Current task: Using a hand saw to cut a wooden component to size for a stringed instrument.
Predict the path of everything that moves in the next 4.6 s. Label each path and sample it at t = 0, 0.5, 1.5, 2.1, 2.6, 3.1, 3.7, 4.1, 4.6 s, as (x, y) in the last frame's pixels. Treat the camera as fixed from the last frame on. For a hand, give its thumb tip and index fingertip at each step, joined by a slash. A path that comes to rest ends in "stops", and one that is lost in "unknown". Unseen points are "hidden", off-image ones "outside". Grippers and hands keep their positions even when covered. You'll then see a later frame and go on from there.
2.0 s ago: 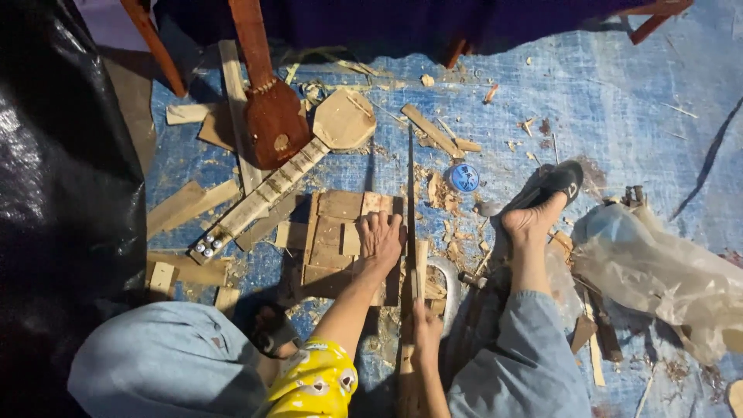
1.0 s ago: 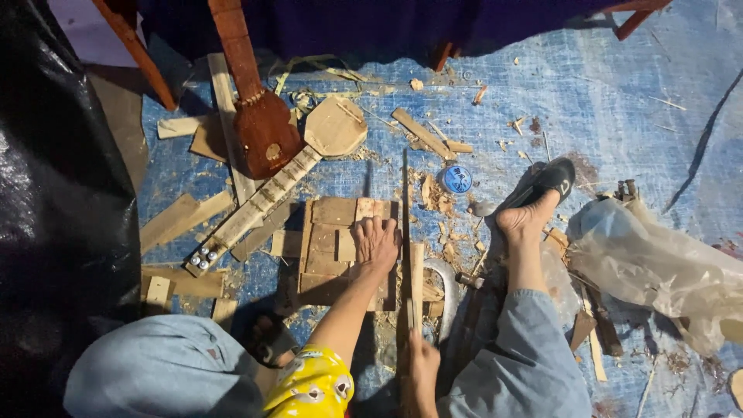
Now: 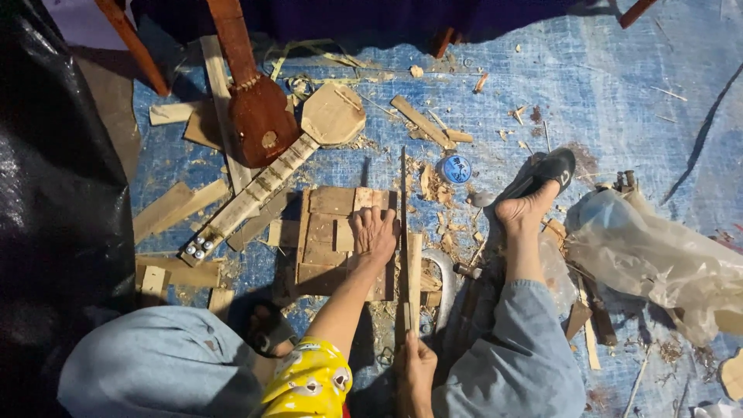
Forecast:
hand saw with wooden handle: (405, 255) (404, 256) (404, 239) (402, 218) (405, 224) (404, 230) (404, 247) stops
right hand: (413, 334)/(406, 351) (412, 336)/(401, 348) (412, 314)/(406, 334) (410, 285)/(405, 303) (411, 291)/(407, 312) (411, 304)/(407, 329) (412, 326)/(403, 344) (398, 348)/(399, 341) (412, 339)/(403, 342)

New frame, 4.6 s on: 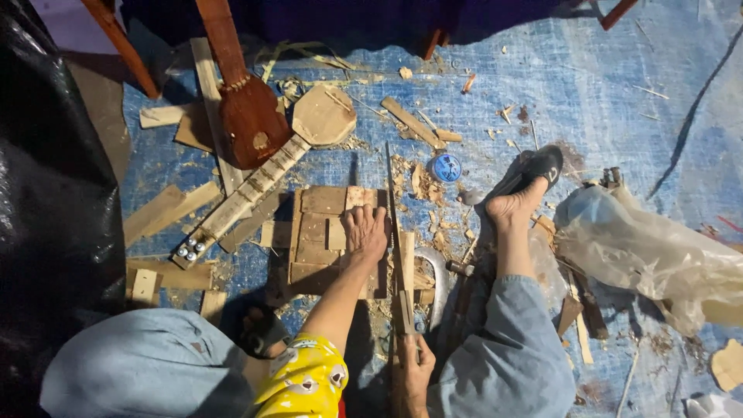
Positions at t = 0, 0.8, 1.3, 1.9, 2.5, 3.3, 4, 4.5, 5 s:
hand saw with wooden handle: (397, 250) (394, 234) (396, 251) (394, 227) (393, 213) (395, 239) (405, 249) (436, 267) (427, 266)
small thin rectangular wooden board: (356, 235) (354, 237) (355, 237) (355, 232) (355, 234) (356, 232) (367, 236) (380, 226) (381, 238)
left hand: (379, 219)/(379, 217) (375, 223)/(377, 218) (375, 224)/(378, 216) (375, 220)/(377, 213) (375, 221)/(376, 214) (375, 220)/(376, 212) (381, 250)/(372, 217) (379, 228)/(375, 227) (375, 231)/(368, 216)
right hand: (406, 334)/(397, 339) (403, 315)/(395, 315) (407, 338)/(397, 338) (402, 305)/(394, 307) (400, 283)/(391, 292) (404, 323)/(391, 329) (426, 324)/(413, 342) (445, 326)/(432, 343) (441, 321)/(428, 337)

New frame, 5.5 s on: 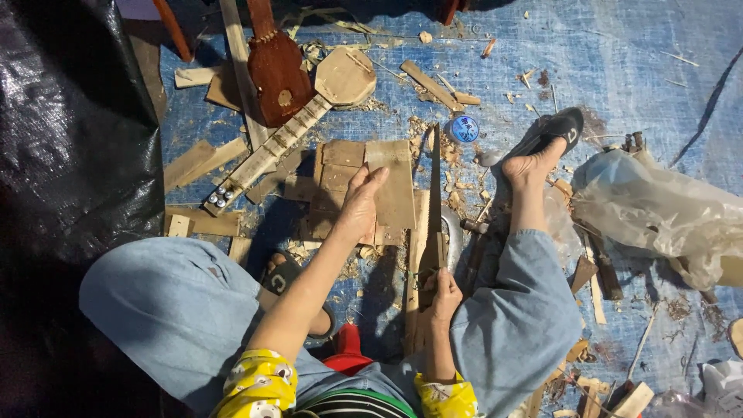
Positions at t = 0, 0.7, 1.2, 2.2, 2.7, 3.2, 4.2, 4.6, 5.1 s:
hand saw with wooden handle: (434, 215) (430, 212) (429, 210) (418, 186) (409, 181) (408, 181) (408, 203) (408, 205) (408, 186)
small thin rectangular wooden board: (390, 185) (388, 198) (380, 198) (375, 181) (375, 179) (373, 182) (372, 187) stops
left hand: (381, 172)/(378, 167) (378, 172)/(386, 169) (406, 182)/(385, 167) (401, 181)/(392, 169) (389, 177)/(391, 164) (388, 178)/(394, 168) (393, 187)/(390, 171) (394, 184)/(390, 172) (389, 188)/(389, 175)
right hand: (446, 268)/(434, 282) (443, 266)/(432, 280) (443, 266)/(431, 279) (431, 258)/(421, 273) (416, 263)/(411, 269) (408, 259)/(403, 275) (415, 264)/(407, 284) (416, 261)/(407, 278) (416, 255)/(407, 275)

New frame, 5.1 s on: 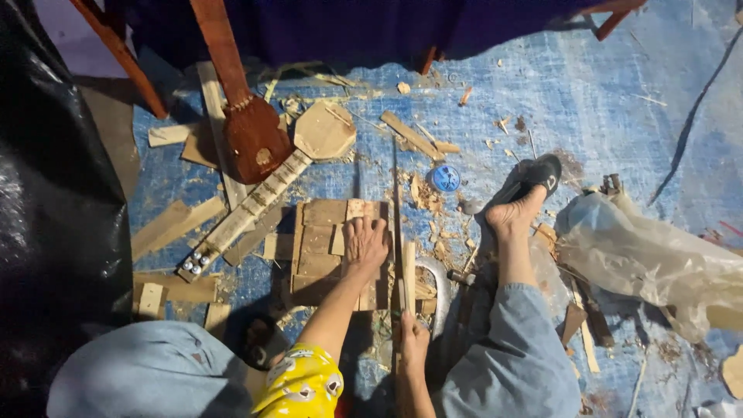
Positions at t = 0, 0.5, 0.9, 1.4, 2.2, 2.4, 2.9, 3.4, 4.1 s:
left hand: (379, 239)/(378, 226) (387, 238)/(377, 219) (388, 226)/(376, 222) (386, 229)/(378, 225) (389, 225)/(379, 221) (388, 225)/(379, 223) (382, 226)/(375, 224) (383, 226)/(380, 213) (390, 223)/(380, 217)
right hand: (408, 312)/(400, 334) (407, 328)/(397, 349) (407, 326)/(399, 344) (410, 325)/(403, 352) (408, 308)/(398, 330) (409, 305)/(402, 325) (411, 320)/(402, 342) (414, 313)/(407, 337) (416, 320)/(406, 348)

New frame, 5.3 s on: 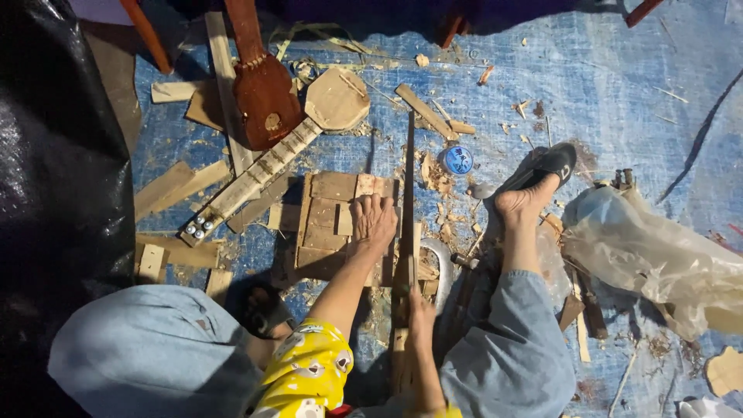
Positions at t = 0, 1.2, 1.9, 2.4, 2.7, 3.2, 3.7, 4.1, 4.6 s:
hand saw with wooden handle: (407, 217) (409, 208) (408, 240) (407, 234) (407, 225) (407, 233) (403, 241) (404, 234) (402, 244)
right hand: (414, 287)/(409, 312) (420, 278)/(410, 294) (417, 317)/(405, 341) (415, 311)/(405, 333) (413, 301)/(405, 326) (412, 310)/(407, 337) (416, 295)/(407, 319) (409, 308)/(400, 331) (408, 319)/(397, 340)

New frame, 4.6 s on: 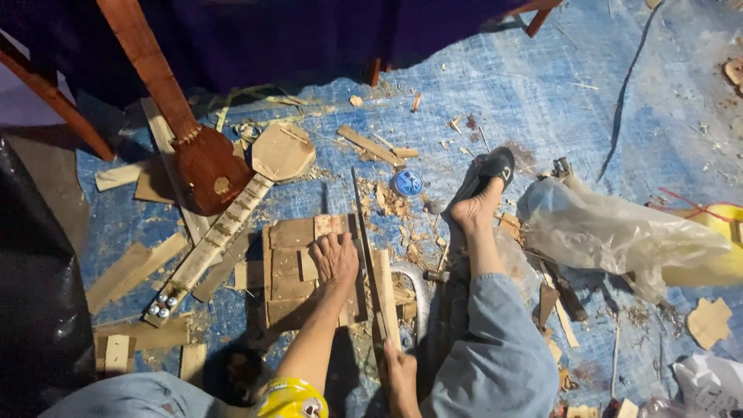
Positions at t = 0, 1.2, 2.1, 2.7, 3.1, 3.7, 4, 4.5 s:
hand saw with wooden handle: (369, 269) (363, 240) (367, 233) (429, 229) (449, 232) (524, 192) (533, 218) (521, 217)
small thin rectangular wooden board: (329, 262) (327, 259) (331, 253) (346, 255) (322, 279) (318, 297) (314, 294) (260, 300)
left hand: (351, 243)/(346, 240) (348, 240)/(344, 234) (353, 232)/(346, 233) (363, 268)/(346, 236) (336, 261)/(323, 259) (310, 278)/(316, 271) (309, 289)/(311, 287) (243, 286)/(244, 280)
right hand: (389, 343)/(383, 366) (379, 309)/(376, 336) (387, 310)/(387, 337) (441, 297)/(431, 325) (452, 294)/(439, 317) (524, 245)/(532, 260) (531, 243)/(539, 262) (503, 250)/(520, 244)

